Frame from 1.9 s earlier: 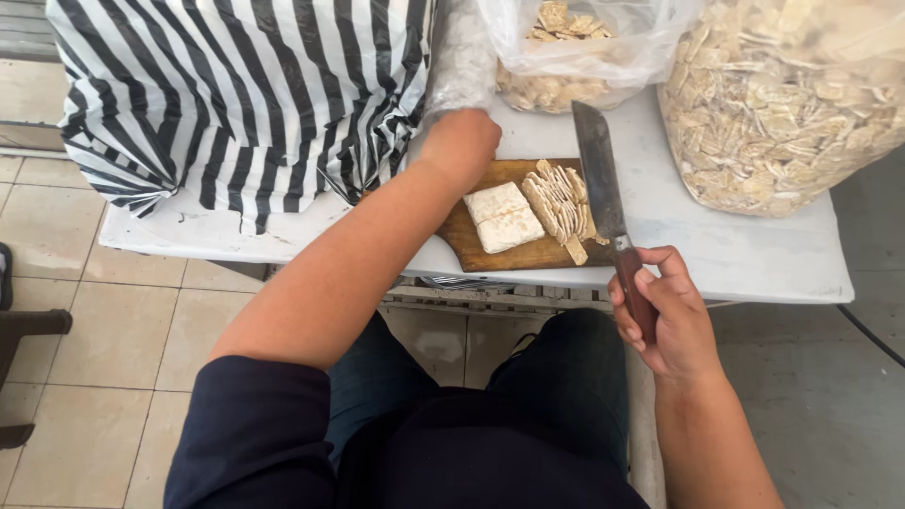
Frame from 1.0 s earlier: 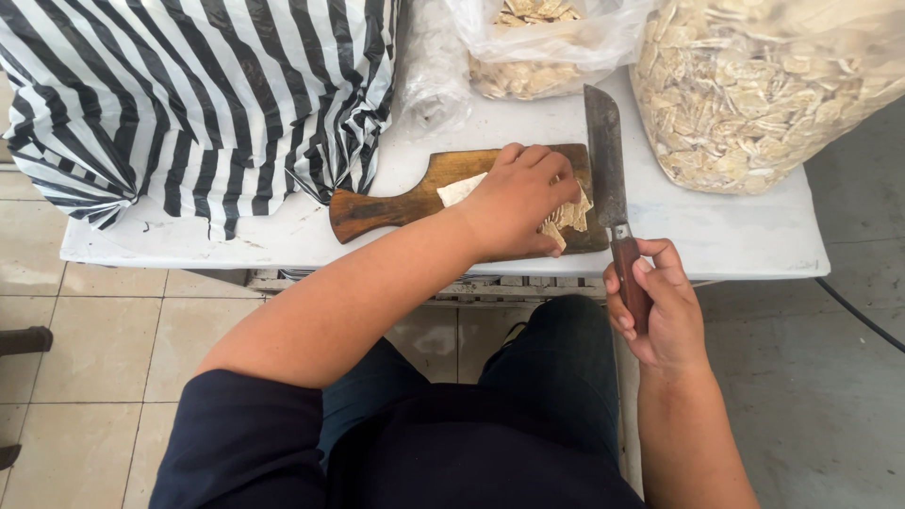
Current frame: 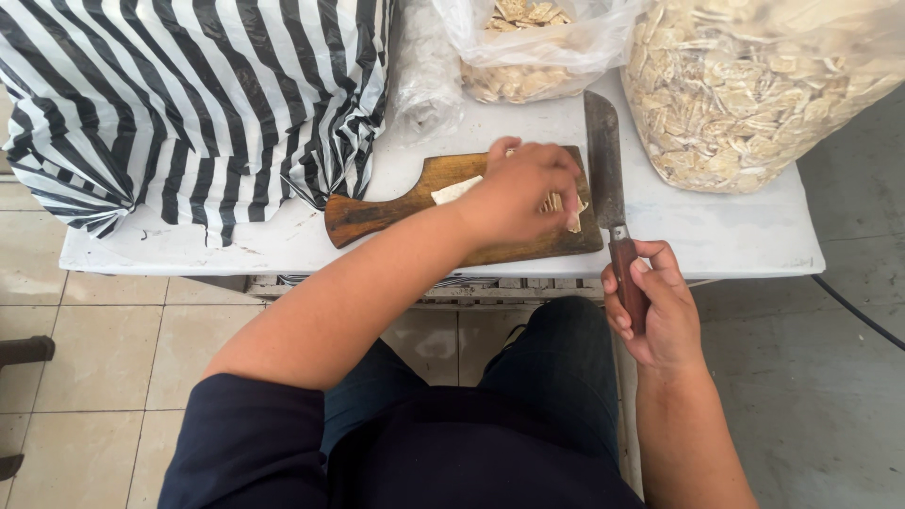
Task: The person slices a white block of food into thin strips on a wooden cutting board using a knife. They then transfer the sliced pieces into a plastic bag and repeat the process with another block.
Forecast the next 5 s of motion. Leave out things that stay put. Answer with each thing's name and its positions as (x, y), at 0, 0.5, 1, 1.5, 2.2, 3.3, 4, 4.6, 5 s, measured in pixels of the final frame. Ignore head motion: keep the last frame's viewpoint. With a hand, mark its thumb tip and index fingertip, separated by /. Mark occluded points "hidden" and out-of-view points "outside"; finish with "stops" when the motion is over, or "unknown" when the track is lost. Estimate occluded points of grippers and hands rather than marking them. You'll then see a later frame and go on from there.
knife with wooden handle: (612, 208) (553, 226) (534, 221) (526, 229) (526, 232) (523, 217) (510, 217) (521, 233) (507, 216)
white block of food: (458, 192) (468, 206) (453, 210) (450, 209) (439, 205) (425, 186) stops
pile of thin food slices: (560, 201) (538, 186) stops
left hand: (565, 224)/(561, 217) (494, 243)/(463, 179) (482, 244)/(466, 179) (488, 239)/(476, 182) (493, 230)/(489, 201) stops
right hand: (641, 264)/(634, 248) (590, 282)/(584, 264) (567, 264)/(565, 255) (560, 274)/(558, 261) (564, 286)/(561, 268) (556, 268)/(553, 256) (536, 265)/(537, 254) (558, 286)/(555, 273) (532, 262)/(531, 253)

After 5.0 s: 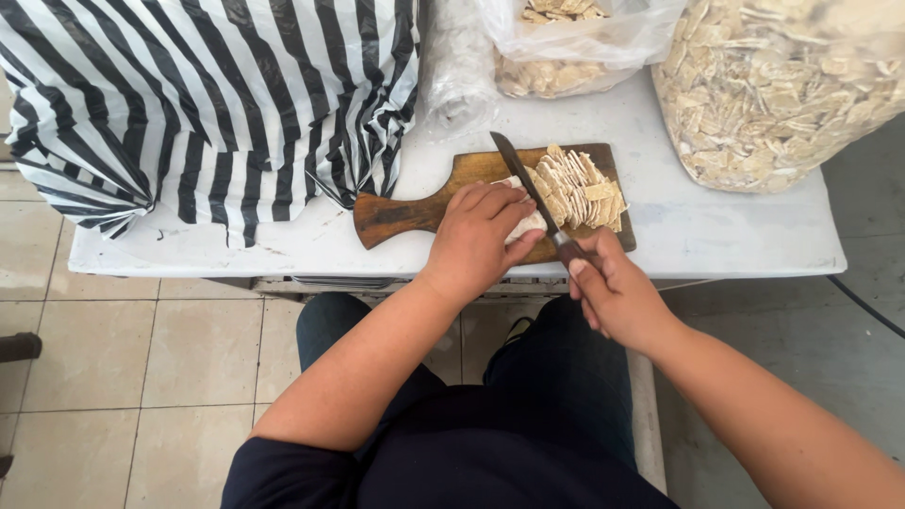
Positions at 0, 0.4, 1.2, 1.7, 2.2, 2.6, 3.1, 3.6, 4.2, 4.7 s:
knife with wooden handle: (547, 219) (560, 228) (555, 211) (563, 242) (544, 214) (559, 240) (543, 219) (558, 239) (546, 220) (545, 234)
right hand: (574, 267)/(571, 257) (595, 277)/(591, 262) (582, 252)/(580, 243) (600, 296)/(594, 280) (571, 256)/(571, 246) (597, 293)/(593, 276) (574, 262)/(572, 251) (594, 292)/(590, 274) (576, 265)/(573, 254) (576, 282)/(575, 272)

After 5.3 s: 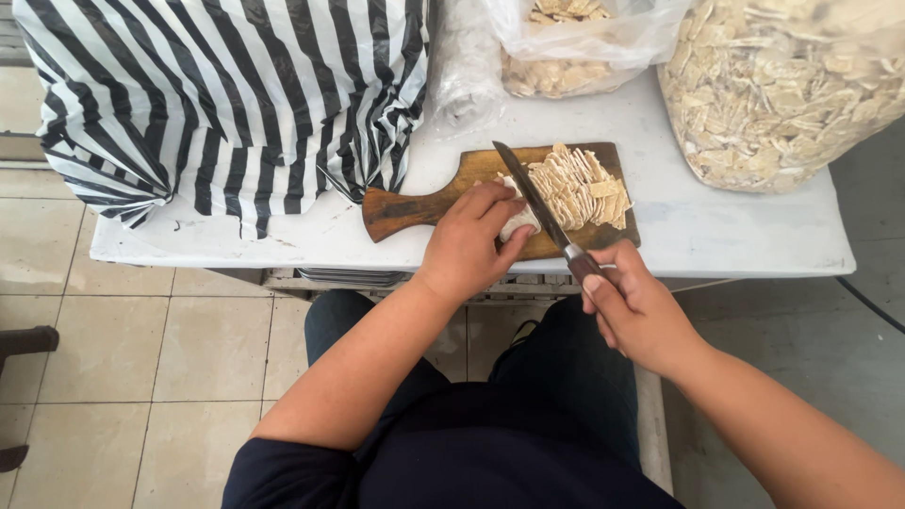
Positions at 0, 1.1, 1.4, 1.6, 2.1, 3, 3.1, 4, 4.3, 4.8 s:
knife with wooden handle: (556, 232) (551, 241) (535, 223) (537, 221) (548, 243) (545, 234) (546, 226) (530, 221) (537, 218) (543, 239)
right hand: (590, 284)/(588, 270) (587, 296)/(584, 282) (559, 269)/(558, 260) (563, 261)/(564, 251) (583, 294)/(581, 280) (574, 282)/(573, 267) (574, 270)/(573, 257) (556, 266)/(556, 257) (566, 262)/(566, 251) (576, 289)/(573, 276)

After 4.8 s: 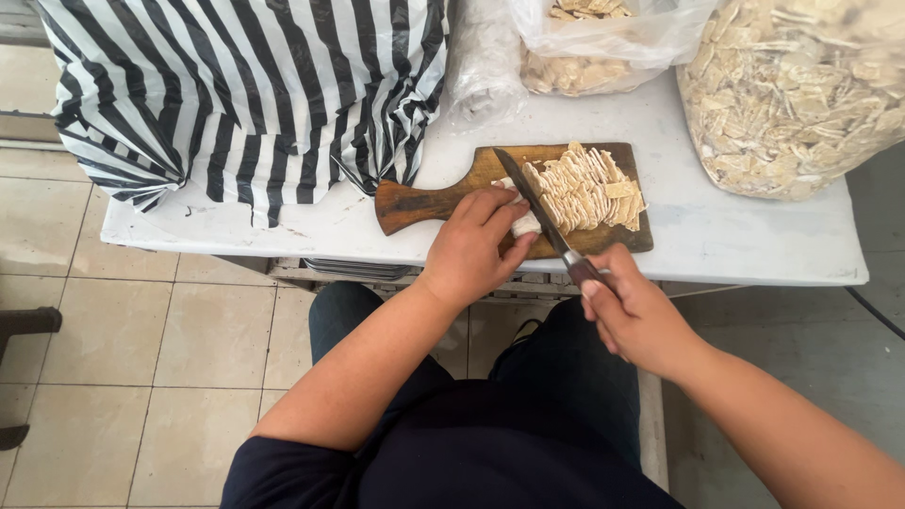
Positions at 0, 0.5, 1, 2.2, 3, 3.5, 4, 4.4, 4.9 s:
knife with wooden handle: (556, 238) (548, 215) (546, 235) (533, 218) (553, 245) (538, 231) (534, 222) (572, 270) (565, 251)
right hand: (587, 289)/(584, 276) (577, 260)/(577, 247) (577, 285)/(577, 275) (558, 262)/(561, 254) (589, 296)/(586, 282) (568, 278)/(565, 263) (565, 266)/(564, 255) (610, 315)/(602, 304) (603, 298)/(596, 280)

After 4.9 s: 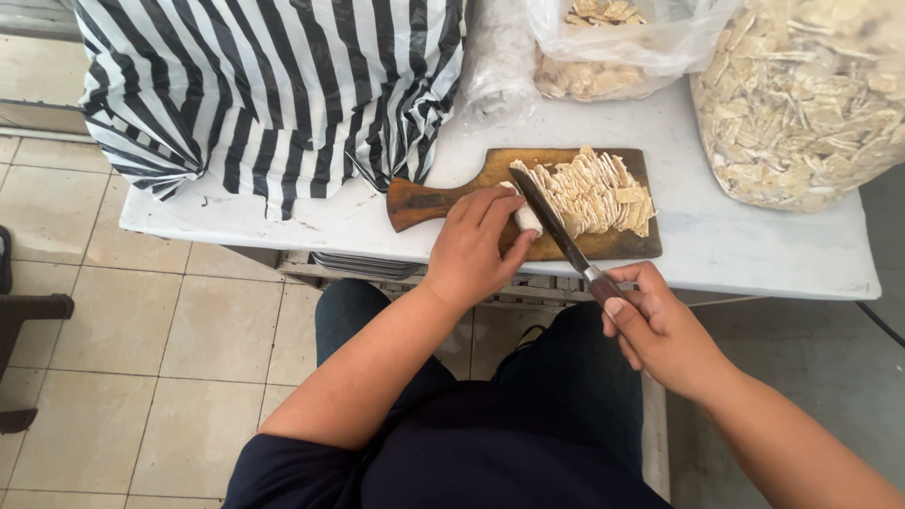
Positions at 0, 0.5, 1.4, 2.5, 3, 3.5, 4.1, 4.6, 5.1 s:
knife with wooden handle: (573, 254) (572, 257) (587, 276) (561, 253) (619, 292) (587, 273) (565, 253) (588, 280) (613, 279)
right hand: (609, 303)/(603, 285) (611, 313)/(600, 288) (630, 327)/(616, 301) (595, 295)/(583, 275) (670, 341)/(651, 319) (631, 323)/(620, 300) (603, 300)/(592, 279) (628, 328)/(616, 305) (662, 333)/(649, 312)

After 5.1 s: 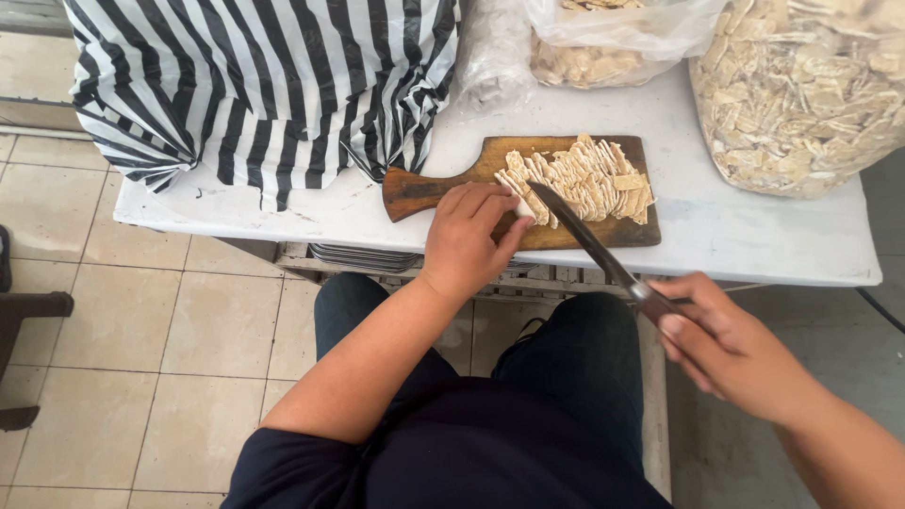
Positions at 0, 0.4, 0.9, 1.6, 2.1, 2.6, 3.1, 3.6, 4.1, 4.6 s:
knife with wooden handle: (612, 267) (583, 259) (562, 240) (597, 281) (612, 277) (579, 257) (599, 279) (607, 281) (572, 252) (619, 293)
right hand: (662, 320)/(649, 300) (632, 310)/(615, 283) (602, 285)/(590, 266) (641, 331)/(627, 308) (661, 326)/(642, 298) (621, 301)/(606, 278) (642, 323)/(624, 301) (658, 326)/(636, 298) (614, 292)/(598, 272) (667, 339)/(645, 315)

